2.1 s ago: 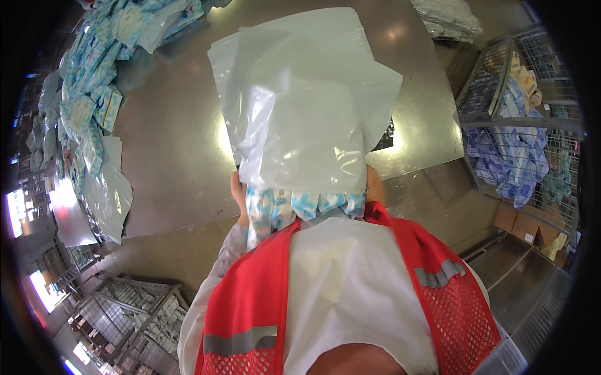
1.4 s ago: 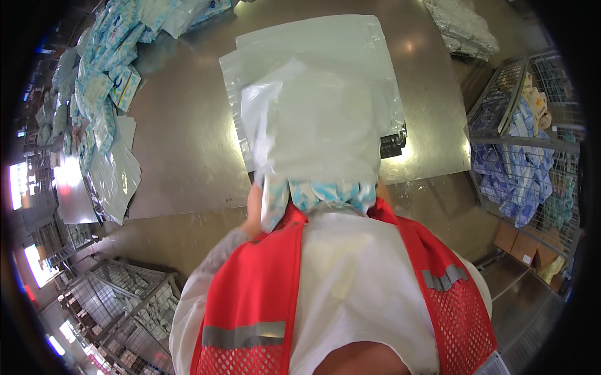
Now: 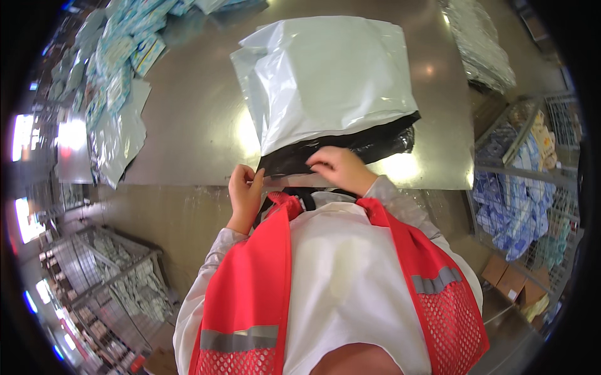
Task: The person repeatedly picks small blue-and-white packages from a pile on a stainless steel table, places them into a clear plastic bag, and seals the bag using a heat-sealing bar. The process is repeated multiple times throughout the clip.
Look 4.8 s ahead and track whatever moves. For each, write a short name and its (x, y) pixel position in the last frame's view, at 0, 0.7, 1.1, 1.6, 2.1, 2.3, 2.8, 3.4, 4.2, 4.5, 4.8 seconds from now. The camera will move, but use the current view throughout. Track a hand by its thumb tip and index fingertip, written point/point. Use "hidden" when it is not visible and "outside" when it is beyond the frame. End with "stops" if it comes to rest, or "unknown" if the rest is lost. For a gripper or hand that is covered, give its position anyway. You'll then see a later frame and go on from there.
large grey plastic mailer bag: (333, 94) (329, 95) (340, 98) (339, 99) (339, 91) (322, 94) (335, 110) (333, 95) (311, 111) (311, 118) (318, 133)
bunch of blue-and-white packages: hidden hidden hidden hidden (368, 117) (360, 119) (341, 126) (316, 134) hidden hidden hidden
left hand: (261, 172)/(252, 175) (252, 164)/(260, 163) (262, 163)/(272, 164) (263, 167)/(255, 145) (366, 100)/(384, 85) (334, 133)/(355, 118) (259, 161)/(284, 149) (251, 148)/(256, 145) (184, 111)/(191, 113) (207, 102)/(214, 110) (243, 133)/(248, 136)
right hand: (319, 164)/(315, 156) (277, 166)/(281, 161) (284, 167)/(287, 164) (432, 227)/(439, 224) (396, 125)/(402, 119) (383, 154)/(384, 149) (421, 155)/(418, 142) (413, 142)/(404, 132) (423, 114)/(420, 120) (411, 99)/(405, 121) (389, 123)/(384, 143)

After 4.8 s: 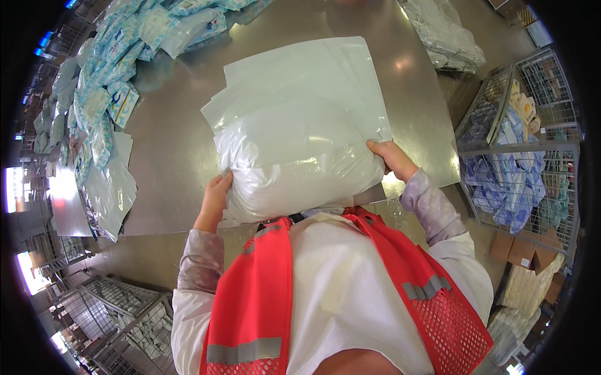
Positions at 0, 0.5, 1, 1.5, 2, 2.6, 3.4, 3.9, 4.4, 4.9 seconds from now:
large grey plastic mailer bag: (300, 164) (291, 163) (301, 162) (268, 135) (98, 157) hidden hidden hidden hidden hidden
small grey mailer parcel: (191, 31) (191, 31) (191, 31) (191, 31) (191, 31) (191, 31) (207, 36) (228, 50) (281, 19) (281, 19)
blue-and-white package: hidden hidden hidden (150, 30) (150, 30) (150, 30) (166, 20) (140, 104) (135, 117) (157, 105)
blue-and-white package: hidden hidden hidden hidden hidden hidden hidden (193, 80) (206, 67) (172, 169)
left hand: (230, 174)/(234, 176) (302, 213)/(302, 179) (258, 187)/(239, 166) (221, 181)/(219, 164) (86, 195)/(97, 176) (127, 145)/(122, 137) (171, 32)/(165, 42) (141, 134)/(147, 129) (141, 151)/(145, 141) (161, 137)/(159, 125)
right hand: (368, 140)/(366, 160) (317, 196)/(307, 160) (356, 162)/(356, 150) (368, 137)/(338, 128) (100, 91)/(112, 100) (201, 137)/(204, 131) (220, 20)/(233, 16) (245, 18)/(249, 9) (231, 61)/(245, 48) (221, 16)/(234, 20)

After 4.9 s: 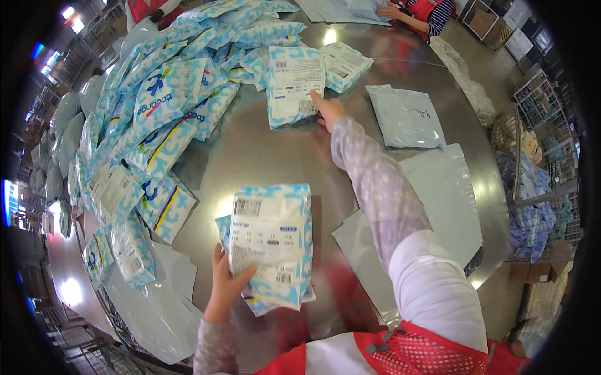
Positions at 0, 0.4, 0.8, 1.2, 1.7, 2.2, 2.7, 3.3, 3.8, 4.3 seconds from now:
blue-and-white package: (270, 244) (252, 215) (238, 229) (239, 253) (241, 288) (256, 292) (273, 296) (296, 292) (351, 262) outside
blue-and-white package: (263, 302) (316, 288) (325, 278) (235, 280) (235, 284) (231, 309) (256, 279) (270, 264) (327, 242) (272, 310)
blue-and-white package: (296, 86) (262, 268) (268, 276) (258, 316) (264, 325) (280, 304) (297, 278) (331, 298) (378, 265) (279, 373)
blue-and-white package: (345, 66) (348, 59) (321, 112) (298, 277) (295, 288) (320, 345) (322, 231) (357, 253) (404, 237) hidden
blue-and-white package: (166, 205) (166, 205) (166, 205) (166, 205) (162, 236) (285, 284) (228, 269) (213, 302) stops
long metal pole with green handle: (98, 279) (98, 279) (98, 279) (98, 279) (98, 279) (98, 279) (98, 279) (98, 279) (104, 266) (78, 241)
left hand: (251, 270)/(240, 250) (256, 301)/(243, 287) (269, 305)/(259, 291) (216, 258)/(201, 254) (129, 250)/(130, 237) (271, 331)/(270, 313) (238, 269)/(252, 255) (155, 325)/(136, 321) (133, 336)/(129, 334) (115, 317)/(105, 309)
right hand: (312, 94)/(320, 100) (347, 60)/(356, 66) (356, 115)/(352, 112) (339, 284)/(332, 269) (333, 286)/(329, 271) (320, 308)/(313, 269) (337, 253)/(331, 223) (361, 251)/(343, 250) (406, 227)/(393, 230) (122, 271)/(122, 245)

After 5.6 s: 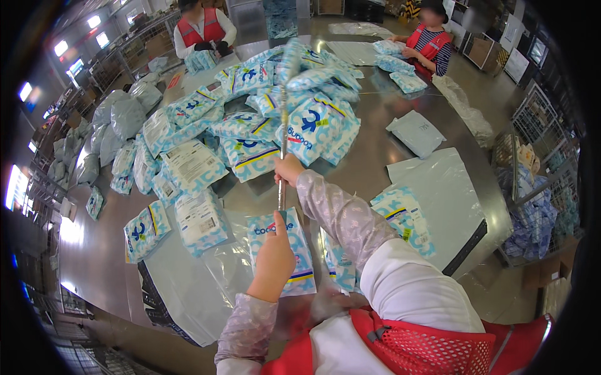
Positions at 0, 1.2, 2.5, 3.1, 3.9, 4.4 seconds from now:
long metal pole with green handle: (284, 141) (280, 116) (235, 250) (268, 135) (224, 254) (210, 207)
left hand: (285, 251)/(272, 215) (293, 189)/(282, 158) (255, 372)/(232, 350) (277, 182)/(270, 166) (228, 346)/(217, 328) (204, 286)/(202, 260)
right hand: (274, 158)/(276, 165) (273, 127)/(276, 131) (227, 301)/(234, 294) (265, 152)/(264, 155) (266, 265)/(260, 262) (313, 253)/(305, 253)

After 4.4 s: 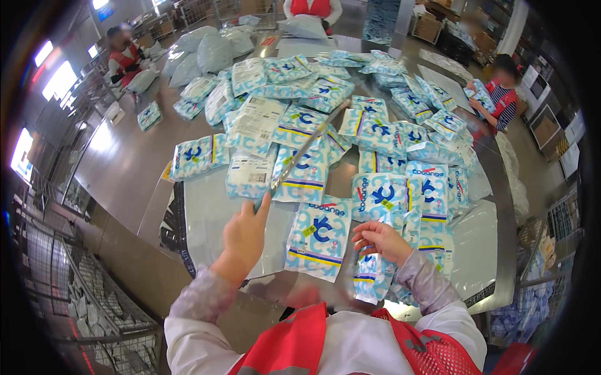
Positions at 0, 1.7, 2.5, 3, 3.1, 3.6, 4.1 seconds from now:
blue-and-white package: (410, 248) (410, 248) (394, 261) (407, 280) (403, 280) (402, 301) (413, 293)
blue-and-white package: (374, 272) (374, 272) (380, 253) (391, 285) (385, 284) (383, 261) (393, 263)
blue-and-white package: hidden hidden hidden (415, 282) (411, 281) (418, 300) (428, 293)
blue-and-white package: (434, 251) (434, 251) (409, 259) (417, 269) (413, 272) (417, 294) (427, 293)
long metal pole with green handle: (302, 152) (170, 208) stops
blue-and-white package: hidden (383, 184) (383, 184) (383, 184) (383, 184) (383, 184) (423, 249)
left hand: (254, 222)/(266, 196) (273, 238)/(277, 221) (380, 269)/(370, 234) (382, 280)/(372, 255) (375, 268)/(372, 248) (431, 281)/(431, 271) (431, 264)/(434, 255)
right hand: (363, 234)/(356, 232) (467, 258)/(470, 255) (429, 267)/(436, 260) (428, 269)/(439, 252) (425, 277)/(434, 255) (437, 240)/(437, 234) (442, 273)/(447, 267)

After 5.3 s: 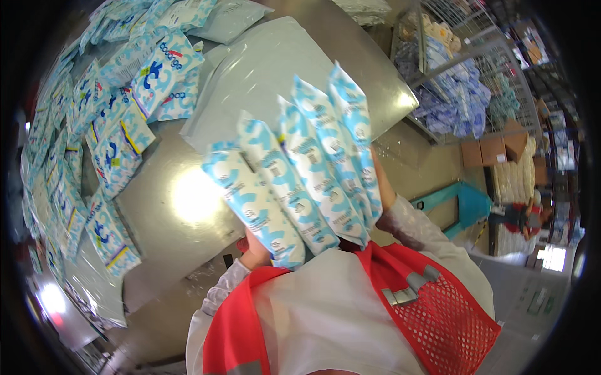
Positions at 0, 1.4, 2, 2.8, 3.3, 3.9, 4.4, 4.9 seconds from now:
blue-and-white package: (321, 176) (336, 171) (337, 168) (339, 153) (338, 151) (321, 158) (329, 171) (331, 157)
blue-and-white package: (286, 186) (310, 186) (317, 184) (321, 169) (316, 168) (296, 174) (305, 191) (309, 175)
blue-and-white package: (336, 150) (347, 146) (351, 146) (364, 135) (363, 133) (342, 139) (350, 154) (350, 144)
blue-and-white package: (355, 136) (368, 133) (370, 134) (383, 122) (383, 123) (362, 131) (369, 146) (368, 137)
blue-and-white package: (254, 204) (276, 212) (282, 207) (282, 196) (278, 195) (257, 201) (266, 218) (278, 208)
large grey plastic mailer bag: (263, 80) (270, 92) (269, 84) (295, 80) (296, 80) (274, 82) (284, 99) (300, 102)
left hand: (268, 211)/(268, 199) (264, 151)/(255, 144) (259, 137)/(255, 128) (280, 146)/(283, 135) (272, 152)/(276, 135) (258, 177)/(242, 167) (266, 204)/(260, 193) (280, 194)/(274, 189)
right hand: (353, 158)/(345, 141) (321, 114)/(318, 109) (318, 104)/(317, 101) (353, 84)/(352, 83) (357, 95)/(359, 91) (356, 123)/(354, 93) (362, 144)/(359, 138) (360, 145)/(357, 132)

